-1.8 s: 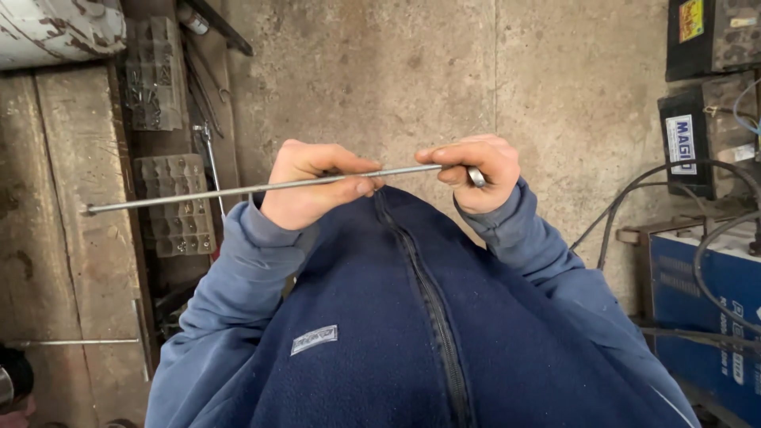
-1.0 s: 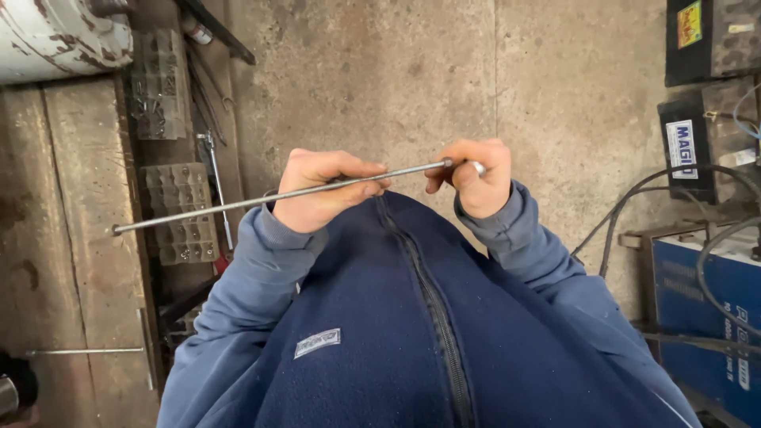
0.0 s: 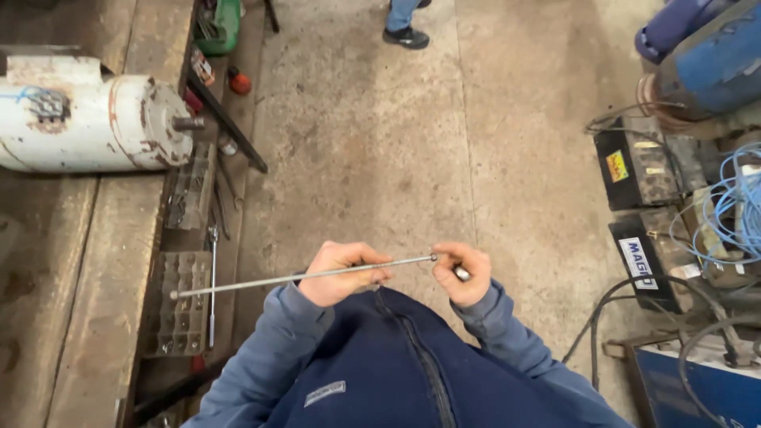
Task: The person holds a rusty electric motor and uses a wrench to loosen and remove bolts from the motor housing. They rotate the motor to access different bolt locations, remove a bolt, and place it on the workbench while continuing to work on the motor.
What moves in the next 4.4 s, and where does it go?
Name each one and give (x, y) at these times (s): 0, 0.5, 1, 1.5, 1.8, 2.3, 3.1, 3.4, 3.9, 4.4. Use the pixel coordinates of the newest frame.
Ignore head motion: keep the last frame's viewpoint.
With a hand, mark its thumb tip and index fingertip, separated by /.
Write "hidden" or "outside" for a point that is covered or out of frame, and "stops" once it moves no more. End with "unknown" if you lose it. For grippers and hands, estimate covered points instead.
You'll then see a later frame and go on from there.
steel wrench: (460, 273) (450, 278) (447, 269) (452, 268) (448, 281) (429, 283) (307, 218) (326, 175) (254, 4) hidden
long silver through-bolt: (304, 276) (305, 277) (306, 274) (307, 267) (318, 262) (326, 240) (201, 194) (270, 126) hidden hidden
left hand: (380, 273)/(387, 263) (376, 272)/(382, 264) (377, 268)/(383, 260) (375, 268)/(381, 261) (378, 266)/(385, 261) (373, 257)/(383, 256) (239, 203)/(257, 202) (195, 197)/(217, 184) (124, 158)/(129, 153) (19, 167)/(10, 162)
right hand: (439, 263)/(438, 249) (430, 270)/(430, 251) (428, 260)/(427, 254) (428, 269)/(430, 262) (428, 272)/(431, 273) (404, 278)/(416, 271) (282, 218)/(287, 214) (326, 127)/(322, 140) outside (268, 100)/(275, 108)

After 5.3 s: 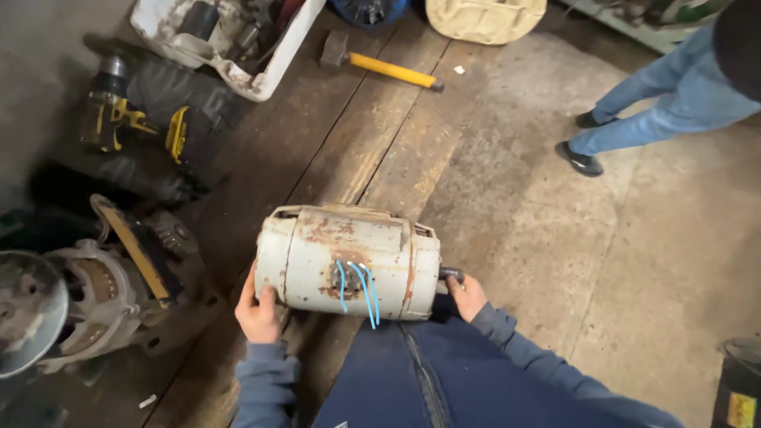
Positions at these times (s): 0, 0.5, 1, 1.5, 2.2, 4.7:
rusty white electric motor: (348, 264) (318, 263) (321, 266) (339, 253) stops
steel wrench: hidden hidden (453, 200) (445, 230) (433, 207) (447, 237)
left hand: (268, 284)/(259, 265) (264, 332)/(248, 320) (278, 364)/(278, 362) (325, 323)/(275, 307) (330, 322)/(277, 310) (311, 313)/(255, 296)
right hand: (448, 278)/(442, 278) (412, 218)/(414, 222) (433, 180)/(428, 180) (486, 211)/(466, 214) (439, 168)/(427, 185) (466, 243)/(467, 235)

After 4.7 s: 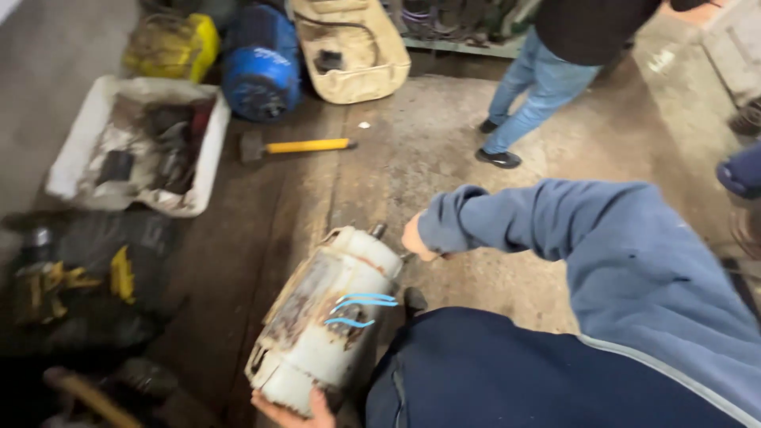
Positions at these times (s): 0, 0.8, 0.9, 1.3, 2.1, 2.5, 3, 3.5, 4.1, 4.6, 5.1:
rusty white electric motor: (323, 321) (313, 313) (314, 316) (318, 309) (322, 303) (327, 299) (339, 299) (351, 306) (341, 293) (323, 307) (328, 318)
steel wrench: (410, 254) (406, 252) (406, 255) (409, 251) (419, 253) (421, 247) (388, 243) (393, 232) (400, 216) (386, 224) (391, 228)
left hand: (318, 391)/(254, 403) (317, 392)/(315, 381) (320, 392)/(316, 382) (327, 392)/(319, 379) (330, 389)/(322, 378) (339, 390)/(331, 378) (352, 407)/(347, 399) (360, 412)/(353, 409) (330, 415)/outside outside outside
right hand: (429, 252)/(427, 244) (416, 257)/(422, 252) (416, 258)/(422, 253) (421, 256)/(425, 251) (425, 262)/(422, 253) (423, 258)/(428, 263) (390, 242)/(382, 242) unknown

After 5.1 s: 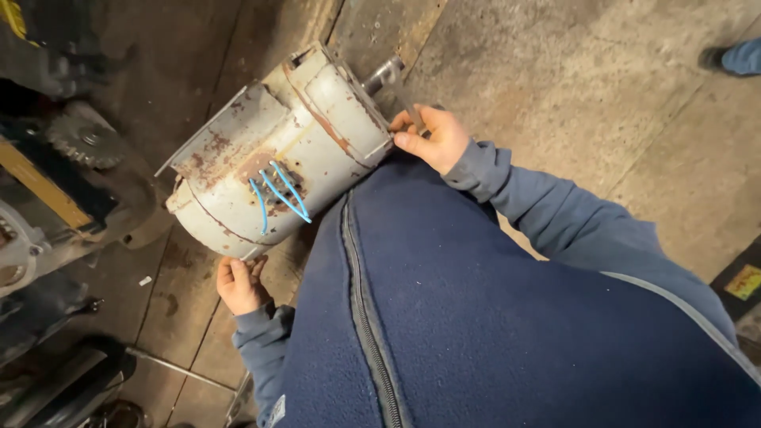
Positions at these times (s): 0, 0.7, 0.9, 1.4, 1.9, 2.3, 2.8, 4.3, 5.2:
rusty white electric motor: (279, 155) (281, 165) (279, 160) (278, 151) (284, 137) (284, 130) (267, 64) stops
steel wrench: (409, 107) (402, 114) (412, 118) (418, 109) (431, 97) (440, 88) (462, 76) outside (367, 140)
long rusty through-bolt: hidden hidden hidden hidden hidden hidden hidden (240, 126) (139, 232)
left hand: (233, 262)/(237, 256) (226, 258)/(245, 252) (219, 253)/(246, 259) (226, 250)/(242, 248) (221, 228)/(242, 227) (225, 226)/(238, 223) (218, 219)/(218, 207) (151, 184)/(138, 164) (145, 232)/(150, 219)
right hand: (400, 138)/(399, 130) (400, 141)/(402, 137) (404, 146)/(402, 136) (407, 141)/(405, 130) (412, 130)/(411, 119) (418, 122)/(418, 110) (433, 101)/(435, 90) outside (322, 162)/(326, 141)

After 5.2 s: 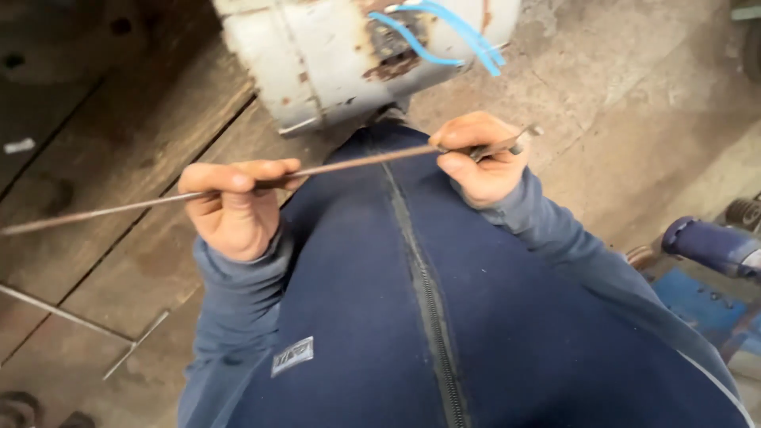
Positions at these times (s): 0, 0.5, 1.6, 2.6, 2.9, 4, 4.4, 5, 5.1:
steel wrench: (502, 144) (549, 151) (618, 139) (627, 155) (647, 105) (634, 38) hidden hidden hidden
long rusty through-bolt: (226, 190) (298, 195) (374, 193) (406, 149) (467, 110) (511, 56) hidden hidden hidden
left hand: (240, 190)/(241, 178) (303, 202)/(298, 187) (367, 195)/(366, 189) (397, 154)/(399, 151) (483, 113)/(488, 108) (567, 46)/(563, 32) (594, 44)/outside (527, 152)/(523, 115) (475, 73)/(459, 55)
right hand: (443, 158)/(450, 140) (490, 145)/(501, 128) (567, 157)/(541, 136) (615, 131)/(557, 135) (629, 98)/(579, 113) (624, 43)/(596, 85) outside/(634, 25) outside outside

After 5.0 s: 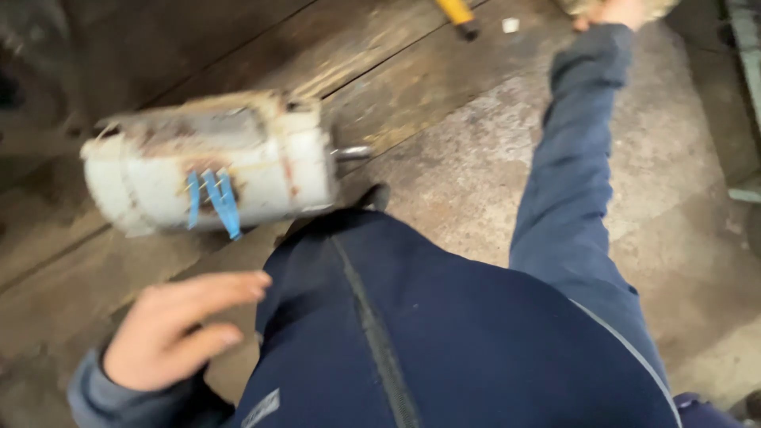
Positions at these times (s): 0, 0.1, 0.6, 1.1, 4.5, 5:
rusty white electric motor: (212, 163) (212, 163) (269, 154) (270, 160) (242, 190) (240, 179)
steel wrench: hidden hidden (438, 105) (416, 113) hidden hidden
left hand: (235, 328)/(247, 290) (167, 265)/(177, 239) (133, 129)/(124, 100) (119, 174)/(141, 150) (95, 166)/(99, 134) (95, 160)/(99, 129)
right hand: outside outside/(642, 8) (417, 120)/(412, 116) (404, 133)/(401, 155) unknown

